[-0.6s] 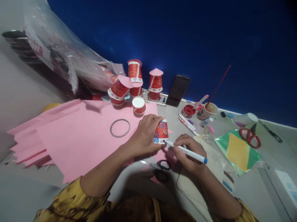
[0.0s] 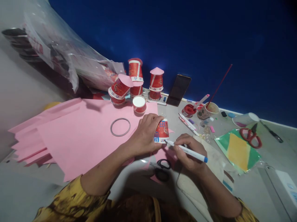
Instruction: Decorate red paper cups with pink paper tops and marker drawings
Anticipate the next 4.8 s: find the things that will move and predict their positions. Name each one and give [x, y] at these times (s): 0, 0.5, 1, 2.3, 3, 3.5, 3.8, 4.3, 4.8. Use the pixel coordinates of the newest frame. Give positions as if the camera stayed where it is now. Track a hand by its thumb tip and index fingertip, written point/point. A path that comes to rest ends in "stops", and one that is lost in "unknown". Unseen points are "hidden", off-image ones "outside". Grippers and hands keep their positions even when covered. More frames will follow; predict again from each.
red paper cup with decorated white rim: [161, 131] [161, 131] [163, 132] [162, 132] [163, 123] [162, 120] [159, 120] [154, 118] [151, 117]
white marker with blue end: [187, 150] [187, 150] [184, 151] [184, 153] [185, 133] [173, 136] [172, 136] [173, 134] [174, 127]
left hand: [164, 143]/[166, 120] [163, 144]/[166, 120] [164, 143]/[167, 121] [161, 144]/[166, 122] [158, 135]/[161, 113] [161, 132]/[157, 111] [156, 128]/[158, 112] [146, 113]/[160, 121] [146, 114]/[157, 118]
right hand: [175, 146]/[176, 148] [176, 145]/[176, 147] [174, 146]/[173, 148] [173, 148]/[171, 151] [179, 132]/[178, 123] [176, 141]/[168, 126] [178, 140]/[167, 129] [177, 137]/[169, 127] [175, 132]/[170, 129]

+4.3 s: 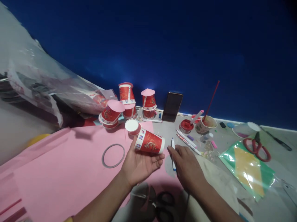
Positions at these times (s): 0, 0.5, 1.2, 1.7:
white marker with blue end: [174, 155] [174, 149] [174, 155] [174, 155]
right hand: [179, 158]/[168, 147] [175, 155]/[169, 151] [175, 99]/[178, 104] [178, 105]/[177, 103]

